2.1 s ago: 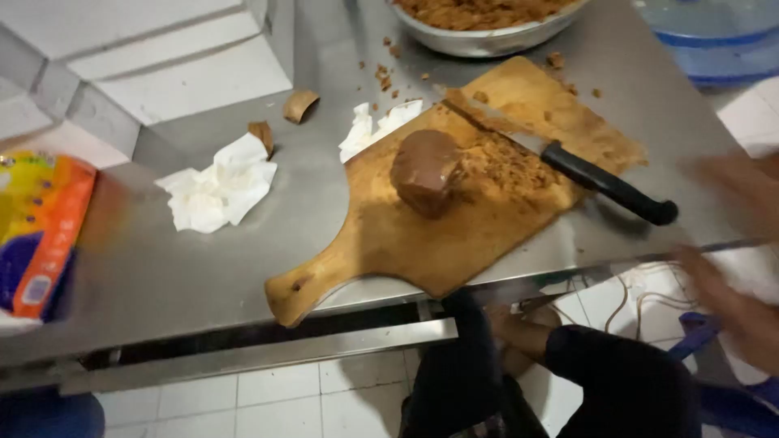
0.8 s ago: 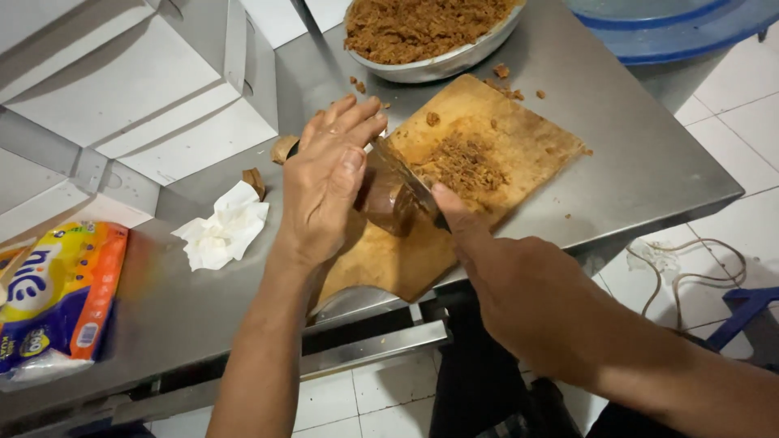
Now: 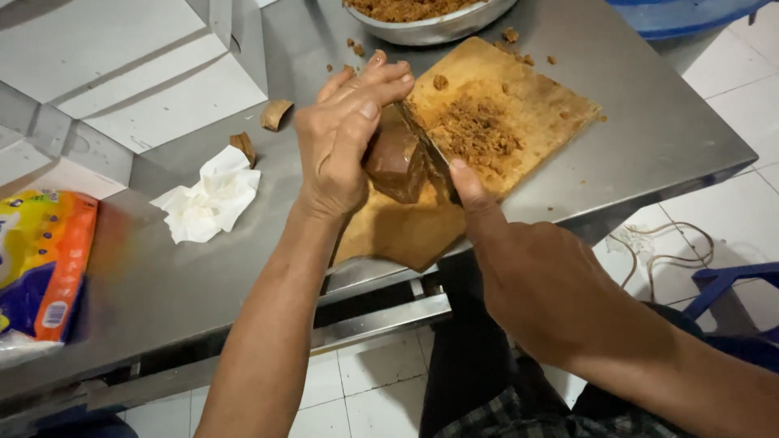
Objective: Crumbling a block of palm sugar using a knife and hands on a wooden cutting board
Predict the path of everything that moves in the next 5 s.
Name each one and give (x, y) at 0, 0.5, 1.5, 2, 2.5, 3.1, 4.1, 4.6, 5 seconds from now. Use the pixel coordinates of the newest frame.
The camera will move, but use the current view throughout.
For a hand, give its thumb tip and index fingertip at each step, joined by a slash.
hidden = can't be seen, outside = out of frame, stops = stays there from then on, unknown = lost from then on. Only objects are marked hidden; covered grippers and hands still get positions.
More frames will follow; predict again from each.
black-handled kitchen knife: (453, 190) (453, 201) (467, 192) (446, 176) (449, 205) (453, 197) (432, 182) (452, 197) (441, 170)
left hand: (368, 107)/(408, 85) (371, 115)/(418, 108) (379, 102)/(383, 91) (364, 92)/(385, 65) (368, 103)/(401, 114) (408, 187)/(381, 122) (365, 104)/(395, 72) (379, 119)/(384, 121) (351, 105)/(371, 63)
right hand: (492, 253)/(459, 162) (492, 271)/(462, 183) (490, 217)/(460, 173) (463, 209)/(442, 133) (491, 266)/(450, 171) (480, 225)/(449, 179) (464, 224)/(428, 136) (463, 227)/(437, 178) (462, 207)/(437, 126)

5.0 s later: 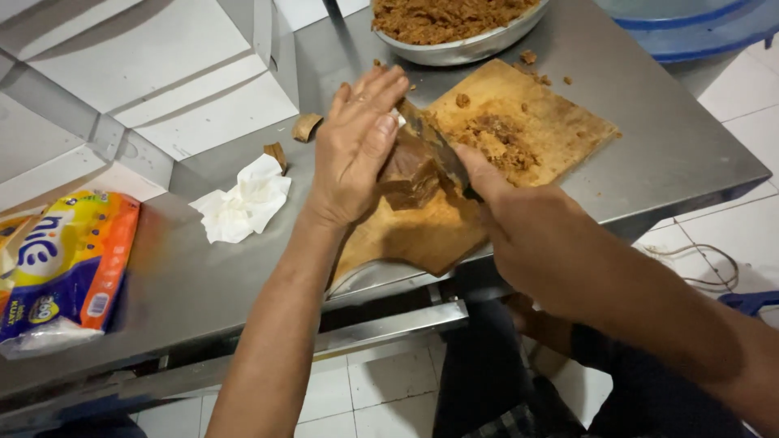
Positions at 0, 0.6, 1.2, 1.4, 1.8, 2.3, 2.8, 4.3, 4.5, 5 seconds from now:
black-handled kitchen knife: (464, 181) (466, 191) (467, 209) (460, 209) (497, 197) (484, 190) (464, 185) (464, 185) (454, 186) (473, 174)
brown palm sugar block: (407, 172) (410, 175) (408, 176) (408, 175) (406, 172) (402, 167) (396, 187) (393, 187) stops
left hand: (387, 119)/(406, 83) (399, 118)/(416, 121) (396, 118)/(394, 147) (396, 128)/(377, 160) (391, 126)/(411, 115) (424, 187)/(417, 143) (419, 160)/(409, 156) (426, 118)/(387, 173) (430, 122)/(386, 181) (414, 114)/(399, 164)
right hand: (487, 214)/(464, 140) (492, 235)/(464, 158) (497, 260)/(470, 176) (506, 286)/(470, 195) (507, 215)/(483, 161) (525, 222)/(482, 161) (512, 262)/(468, 163) (505, 239)/(466, 163) (505, 288)/(456, 168) (513, 225)/(469, 150)

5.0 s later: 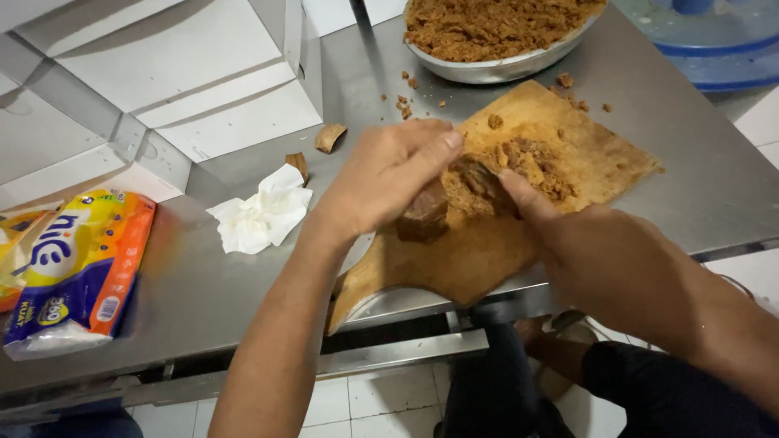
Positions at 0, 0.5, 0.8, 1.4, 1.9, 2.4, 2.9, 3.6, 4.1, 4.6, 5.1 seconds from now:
black-handled kitchen knife: (505, 200) (498, 209) (523, 207) (552, 209) (545, 204) (525, 199) (526, 200) (515, 199) (517, 190) (506, 199) (499, 208)
brown palm sugar block: (421, 211) (428, 211) (418, 201) (399, 182) stops
left hand: (457, 139)/(433, 187) (465, 181)/(459, 190) (449, 220)/(444, 181) (480, 191)/(481, 164) (533, 193)/(512, 180) (513, 223)/(496, 172) (485, 197)/(483, 168) (485, 210)/(489, 176) (478, 226)/(474, 202) (472, 227)/(472, 186) (476, 230)/(472, 193)
right hand: (545, 256)/(502, 174) (555, 284)/(500, 192) (560, 249)/(519, 175) (572, 242)/(550, 176) (593, 252)/(548, 178) (574, 246)/(520, 173) (568, 257)/(523, 177) (558, 254)/(517, 178) (564, 244)/(521, 169) (557, 252)/(511, 181) (548, 256)/(506, 195)

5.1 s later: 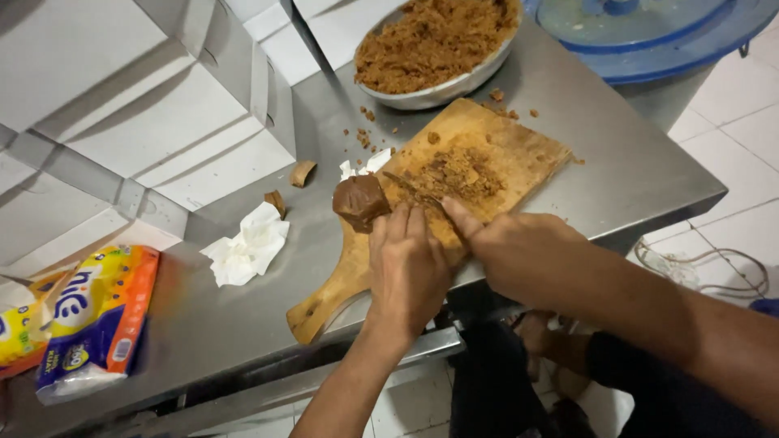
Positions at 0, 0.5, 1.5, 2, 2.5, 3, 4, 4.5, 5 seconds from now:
black-handled kitchen knife: (448, 214) (443, 217) (451, 206) (416, 202) (426, 220) (452, 219) (430, 225) (439, 200) (424, 206)
brown palm sugar block: (360, 202) (360, 202) (379, 196) (384, 195) (386, 201) (395, 206) (391, 203) (402, 202) (401, 207)
left hand: (428, 236)/(421, 204) (430, 236)/(422, 211) (402, 212)/(373, 160) (357, 153)/(378, 125) (368, 163)/(381, 186) (381, 161)/(369, 187) (371, 175)/(357, 199) (368, 170)/(366, 193) (375, 172)/(381, 137)
right hand: (496, 251)/(453, 201) (493, 258)/(453, 208) (473, 239)/(447, 196) (441, 238)/(411, 176) (466, 265)/(424, 196) (458, 235)/(433, 202) (460, 263)/(430, 207) (447, 228)/(422, 165) (429, 238)/(422, 176)

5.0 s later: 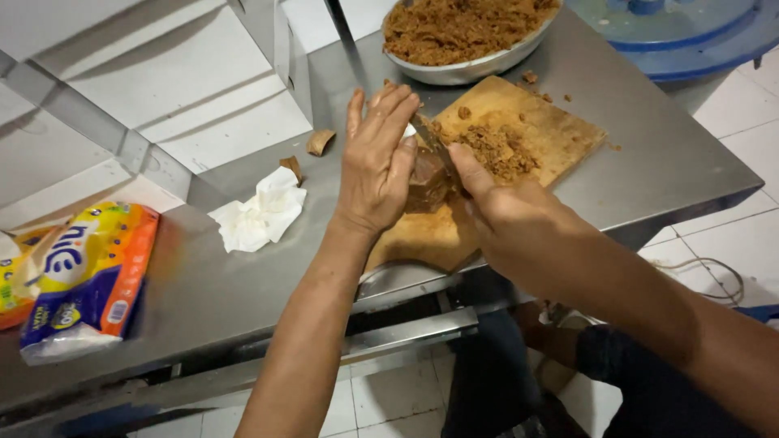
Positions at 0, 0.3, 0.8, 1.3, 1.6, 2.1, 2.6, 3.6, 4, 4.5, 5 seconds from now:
black-handled kitchen knife: (456, 179) (460, 203) (456, 178) (461, 203) (449, 168) (448, 181) (452, 189) (455, 203) (455, 211) (502, 176) (504, 159)
brown palm sugar block: (425, 181) (422, 182) (424, 186) (421, 187) (418, 186) (423, 192) (423, 193) (423, 188) (424, 188) (403, 182) (400, 175)
left hand: (406, 140)/(417, 103) (406, 144)/(416, 158) (409, 136)/(405, 91) (408, 145)/(414, 169) (392, 137)/(401, 88) (413, 131)/(416, 102) (418, 140)/(428, 105) (407, 146)/(422, 153) (404, 146)/(402, 182) (437, 192)/(400, 142) (512, 209)/(482, 202)
right hand: (461, 211)/(454, 148) (484, 247)/(458, 183) (481, 212)/(457, 146) (476, 233)/(459, 182) (466, 204)/(435, 155) (491, 235)/(449, 157) (491, 242)/(456, 163) (482, 238)/(453, 187) (502, 264)/(452, 189) (511, 190)/(482, 145) (520, 176)/(482, 136)

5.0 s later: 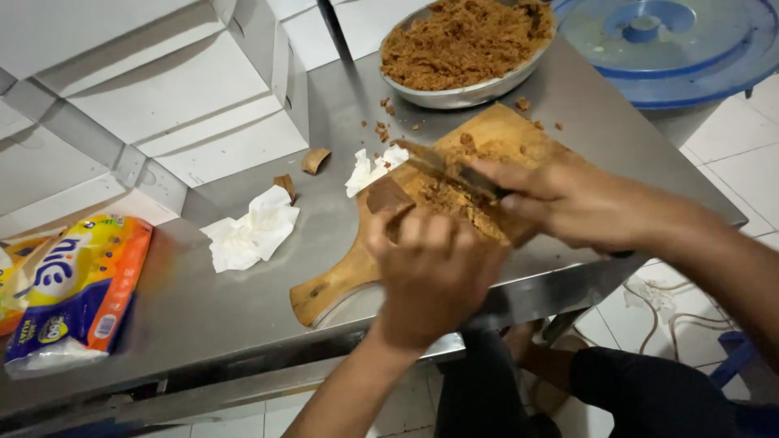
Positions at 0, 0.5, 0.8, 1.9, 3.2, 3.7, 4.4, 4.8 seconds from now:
black-handled kitchen knife: (492, 187) (511, 194) (490, 201) (480, 204) (446, 243) (466, 211) (459, 208) (455, 206)
brown palm sugar block: (388, 202) (388, 205) (398, 212) (376, 206) (342, 191) (382, 203) (426, 191) (424, 197)
left hand: (497, 238)/(468, 231) (515, 214)/(482, 211) (428, 202)/(400, 171) (384, 203)/(345, 196) (365, 186)/(310, 167) (400, 204)/(355, 180) (431, 139)/(428, 129) (409, 153)/(392, 173)
right hand: (506, 205)/(471, 163) (527, 212)/(494, 173) (547, 238)/(483, 184) (501, 233)/(462, 187) (474, 264)/(445, 224) (483, 237)/(452, 200) (471, 227)/(450, 191) (488, 248)/(453, 194)

